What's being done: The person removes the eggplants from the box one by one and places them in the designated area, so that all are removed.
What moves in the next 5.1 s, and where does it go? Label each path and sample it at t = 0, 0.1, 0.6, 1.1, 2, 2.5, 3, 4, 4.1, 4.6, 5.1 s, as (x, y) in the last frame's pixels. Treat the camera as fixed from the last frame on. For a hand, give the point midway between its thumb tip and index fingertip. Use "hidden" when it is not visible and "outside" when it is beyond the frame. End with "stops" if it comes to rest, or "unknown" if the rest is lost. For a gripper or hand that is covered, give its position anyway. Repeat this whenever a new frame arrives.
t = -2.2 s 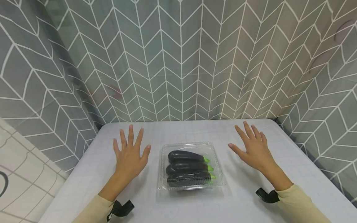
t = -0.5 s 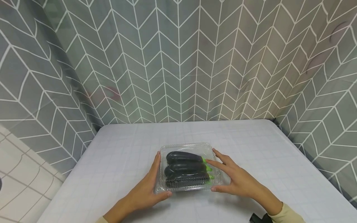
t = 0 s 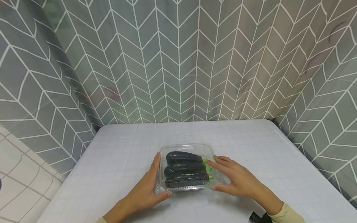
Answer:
right hand: (208, 176) (208, 176) (209, 176) (210, 176) (210, 175) (211, 174) (211, 173) (215, 161) (215, 160) (216, 147) (217, 142)

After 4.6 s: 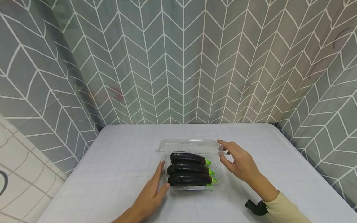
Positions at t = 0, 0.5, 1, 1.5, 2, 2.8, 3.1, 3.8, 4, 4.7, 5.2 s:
clear plastic clamshell box: (190, 165) (190, 164) (190, 162) (190, 161) (190, 160) stops
right hand: (219, 150) (220, 144) (220, 142) (218, 140) (216, 139) (216, 138) (216, 138) (214, 140) (214, 141) (212, 143) (211, 145)

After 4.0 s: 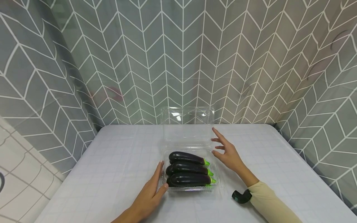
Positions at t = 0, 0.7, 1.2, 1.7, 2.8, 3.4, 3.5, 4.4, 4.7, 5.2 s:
right hand: (213, 141) (211, 143) (210, 145) (209, 146) (209, 147) (210, 148) (209, 148) (212, 145) (204, 155) (201, 170)

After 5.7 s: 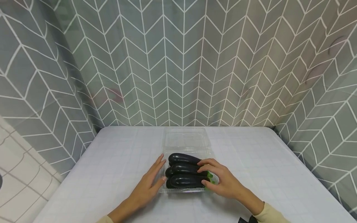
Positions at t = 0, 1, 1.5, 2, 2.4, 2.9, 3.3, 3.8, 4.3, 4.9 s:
dark purple eggplant: (191, 181) (191, 180) (192, 178) (193, 175) (194, 172) (193, 174) (193, 177) (194, 172) (202, 159) (207, 149)
right hand: (199, 179) (197, 181) (197, 176) (198, 174) (199, 172) (197, 175) (196, 178) (198, 174) (205, 162) (211, 152)

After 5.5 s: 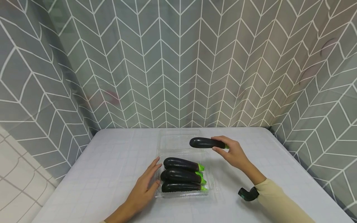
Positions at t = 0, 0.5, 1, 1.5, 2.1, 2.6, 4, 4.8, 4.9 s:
dark purple eggplant: (209, 143) (211, 137) (214, 133) (216, 130) (218, 129) (217, 132) (218, 136) stops
right hand: (212, 145) (215, 138) (218, 134) (219, 130) (223, 130) (221, 132) (223, 135) stops

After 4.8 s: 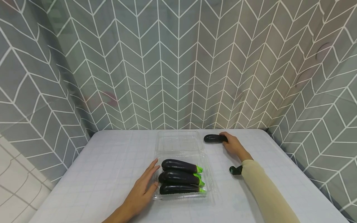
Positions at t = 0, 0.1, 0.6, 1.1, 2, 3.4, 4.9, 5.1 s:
right hand: (222, 138) (221, 138) (220, 136) (214, 134) (206, 140) (190, 164) (182, 180) (182, 180)

